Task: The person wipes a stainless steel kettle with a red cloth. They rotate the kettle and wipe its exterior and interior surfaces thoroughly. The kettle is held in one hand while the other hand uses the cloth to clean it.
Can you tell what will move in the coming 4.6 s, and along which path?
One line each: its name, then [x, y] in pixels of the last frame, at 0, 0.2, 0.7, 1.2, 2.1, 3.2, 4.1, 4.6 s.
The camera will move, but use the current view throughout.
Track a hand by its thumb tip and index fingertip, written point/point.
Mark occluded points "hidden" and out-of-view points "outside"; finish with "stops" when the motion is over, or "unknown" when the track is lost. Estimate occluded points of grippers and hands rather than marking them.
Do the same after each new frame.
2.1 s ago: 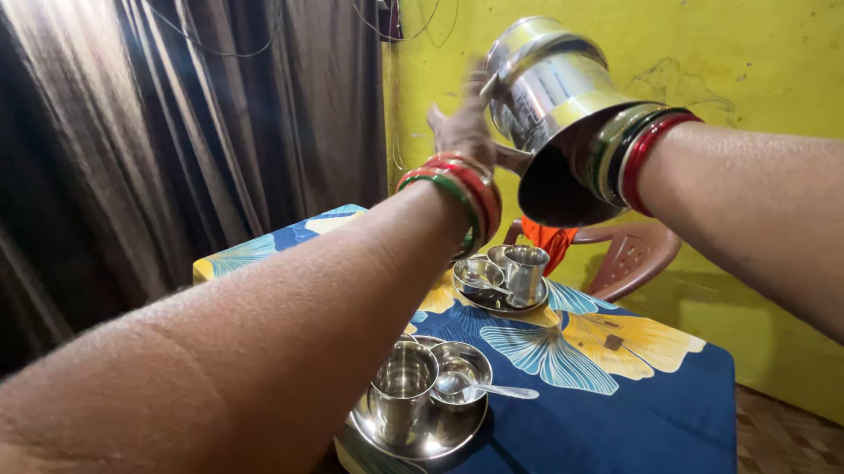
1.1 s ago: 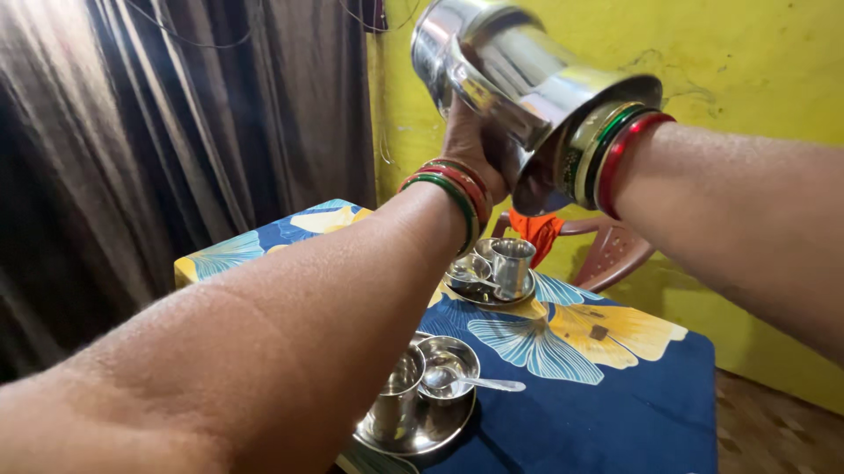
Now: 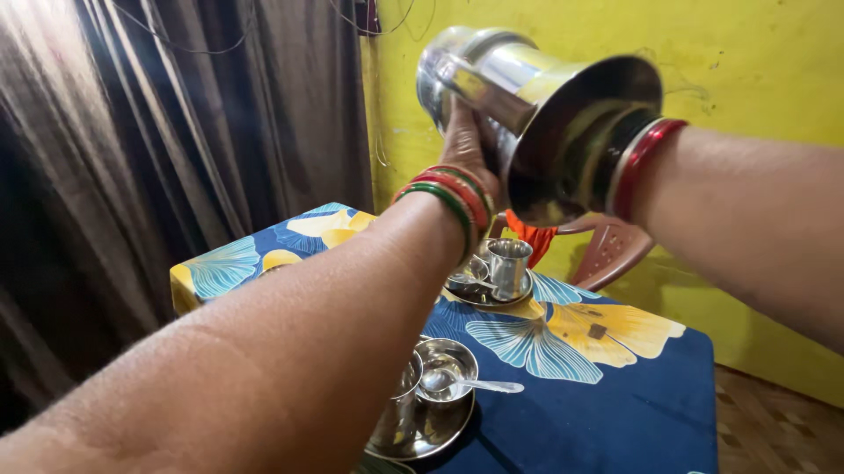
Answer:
stainless steel kettle: [527, 112] [541, 105] [531, 110] [512, 117] [488, 118] [486, 109] [515, 129] [522, 162]
left hand: [460, 68]/[529, 100] [459, 59]/[528, 88] [471, 71]/[528, 101] [460, 73]/[508, 99] [428, 67]/[476, 88] [427, 85]/[469, 98] [479, 74]/[506, 105] [466, 99]/[502, 133]
right hand: [503, 126]/[494, 164] [492, 122]/[484, 161] [500, 125]/[492, 167] [511, 115]/[502, 164] [492, 95]/[472, 145] [517, 84]/[475, 135] [566, 114]/[518, 176] [597, 164]/[500, 172]

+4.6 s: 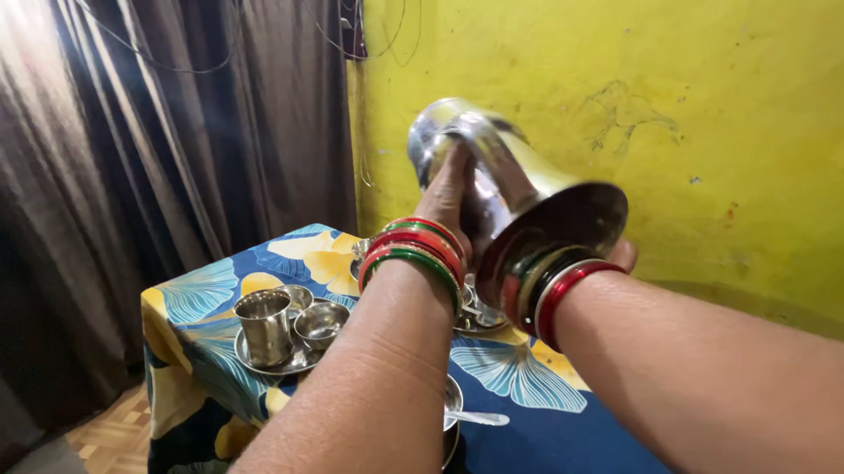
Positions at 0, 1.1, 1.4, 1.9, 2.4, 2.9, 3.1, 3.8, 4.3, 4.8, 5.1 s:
stainless steel kettle: [508, 191] [502, 176] [502, 163] [513, 174] [502, 179] [523, 190] [525, 202] [509, 181] [514, 176] [506, 195] [500, 185]
left hand: [454, 132]/[489, 162] [454, 125]/[492, 139] [440, 126]/[479, 141] [459, 127]/[490, 154] [424, 128]/[478, 140] [453, 143]/[488, 163] [452, 140]/[494, 156] [436, 126]/[485, 138] [438, 130]/[493, 145] [432, 142]/[484, 149] [437, 137]/[482, 150]
right hand: [578, 196]/[487, 199] [546, 215]/[472, 154] [567, 197]/[496, 149] [566, 207]/[505, 162] [525, 179]/[480, 139] [546, 193]/[518, 154] [541, 182]/[512, 150] [582, 202]/[547, 175] [525, 167]/[490, 151] [524, 184]/[489, 181] [517, 158]/[483, 160]

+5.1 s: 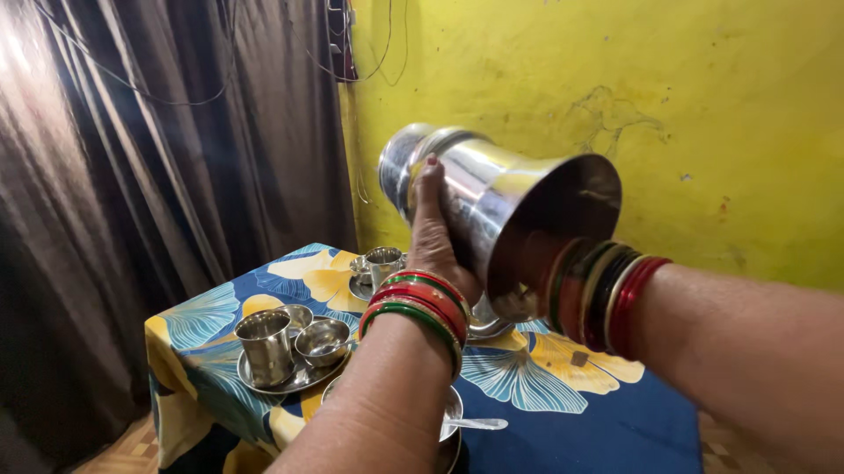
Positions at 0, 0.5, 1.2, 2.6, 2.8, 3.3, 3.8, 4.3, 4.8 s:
stainless steel kettle: [494, 208] [497, 214] [485, 190] [489, 194] [456, 193] [517, 184] [545, 169] [520, 163] [507, 162]
red cloth: hidden hidden [488, 212] hidden [455, 259] hidden hidden hidden hidden
left hand: [432, 166]/[476, 174] [421, 172]/[466, 178] [417, 159]/[441, 166] [428, 155]/[467, 163] [396, 148]/[420, 151] [487, 155]/[444, 179] [502, 163]/[468, 146] [419, 171]/[481, 173] [498, 194]/[495, 167]
right hand: [511, 182]/[477, 184] [490, 166]/[456, 171] [505, 157]/[469, 163] [497, 196]/[468, 209] [465, 226]/[459, 214] [473, 167]/[452, 166] [499, 224]/[509, 198] [480, 242]/[481, 207] [488, 236]/[484, 198]

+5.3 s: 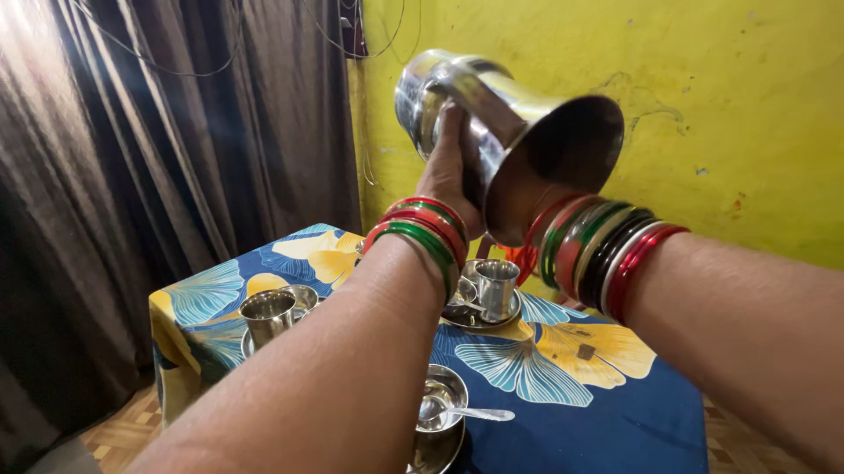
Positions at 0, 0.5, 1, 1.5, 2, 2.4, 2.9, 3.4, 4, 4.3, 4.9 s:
stainless steel kettle: [501, 136] [501, 129] [514, 126] [505, 115] [495, 121] [497, 122] [469, 99] [466, 109] [456, 115] [489, 120] [493, 106]
red cloth: hidden hidden hidden hidden hidden hidden hidden [466, 167] [436, 108] [479, 202] [476, 161]
left hand: [452, 96]/[503, 125] [462, 96]/[499, 114] [482, 86]/[513, 119] [477, 87]/[512, 127] [450, 96]/[451, 135] [440, 77]/[463, 101] [411, 50]/[468, 78] [420, 62]/[463, 93] [429, 70]/[457, 104] [435, 63]/[464, 99] [438, 79]/[465, 99]
right hand: [492, 213]/[478, 172] [506, 220]/[497, 187] [493, 203]/[486, 175] [491, 202]/[486, 178] [489, 202]/[486, 184] [501, 210]/[500, 195] [462, 158]/[465, 143] [447, 136]/[439, 133] [434, 96]/[449, 99] [445, 171]/[472, 145] [468, 118]/[480, 109]

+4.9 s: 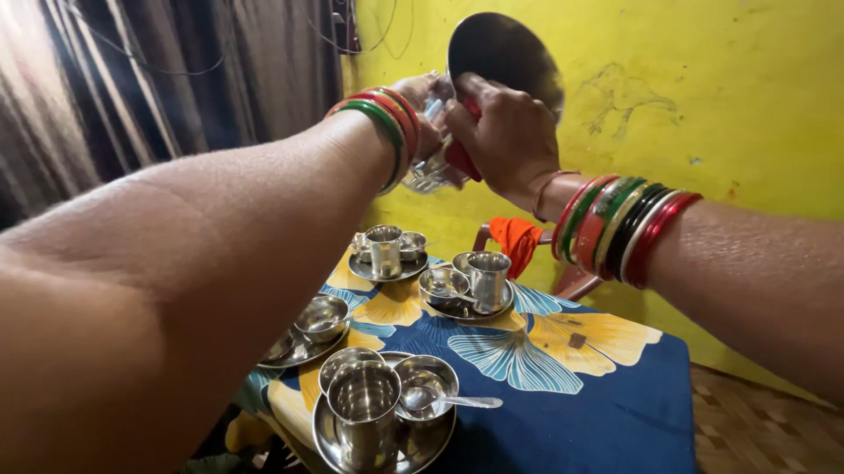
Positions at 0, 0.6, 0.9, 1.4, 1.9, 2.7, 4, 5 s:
stainless steel kettle: [481, 95] [475, 137] [472, 152] [477, 171] [515, 177] [526, 160] [507, 186] [455, 144]
red cloth: [462, 147] [498, 103] [505, 86] [545, 43] [506, 53] [539, 72] [513, 45] [461, 98]
left hand: [426, 68]/[453, 88] [514, 53]/[502, 88] [519, 20]/[498, 52] [469, 56]/[453, 82] [507, 22]/[547, 26] [501, 45]/[520, 54] [468, 50]/[468, 60] [395, 54]/[402, 60]
right hand: [451, 104]/[464, 95] [490, 65]/[494, 64] [508, 39]/[504, 62] [562, 10]/[570, 12] [523, 32]/[554, 32] [558, 31]/[569, 52] [516, 60]/[545, 57] [471, 87]/[485, 83]

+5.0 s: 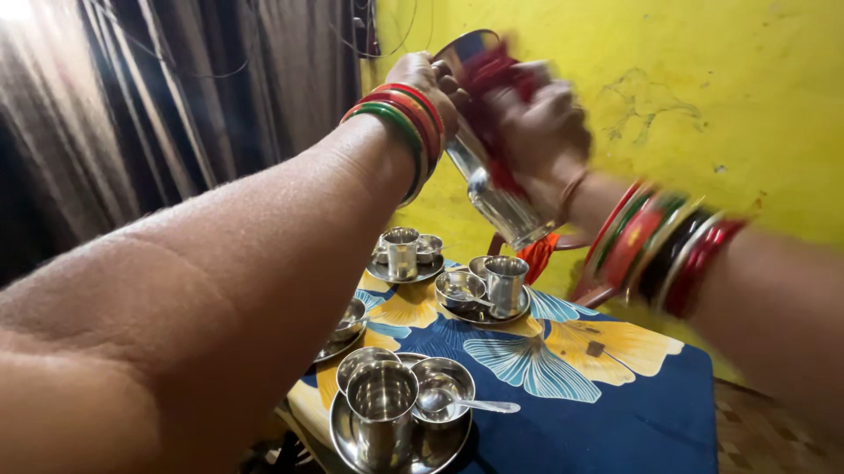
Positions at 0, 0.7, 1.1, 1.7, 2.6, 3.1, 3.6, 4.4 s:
stainless steel kettle: [488, 147] [472, 124] [495, 144] [485, 96] [539, 168] [569, 168] [537, 136] [478, 164]
red cloth: [498, 103] [512, 124] [579, 167] [603, 86] [534, 87] [499, 85] [501, 90] [542, 154]
left hand: [435, 57]/[442, 63] [403, 49]/[408, 62] [408, 56]/[406, 78] [389, 51]/[406, 63] [504, 57]/[490, 78] [513, 70]/[495, 87] [492, 63]/[483, 73] [421, 80]/[421, 112]
right hand: [510, 91]/[523, 89] [528, 123]/[541, 117] [567, 139]/[536, 150] [595, 81]/[584, 83] [524, 70]/[528, 80] [469, 162]/[503, 62] [481, 124]/[513, 57] [542, 127]/[562, 113]

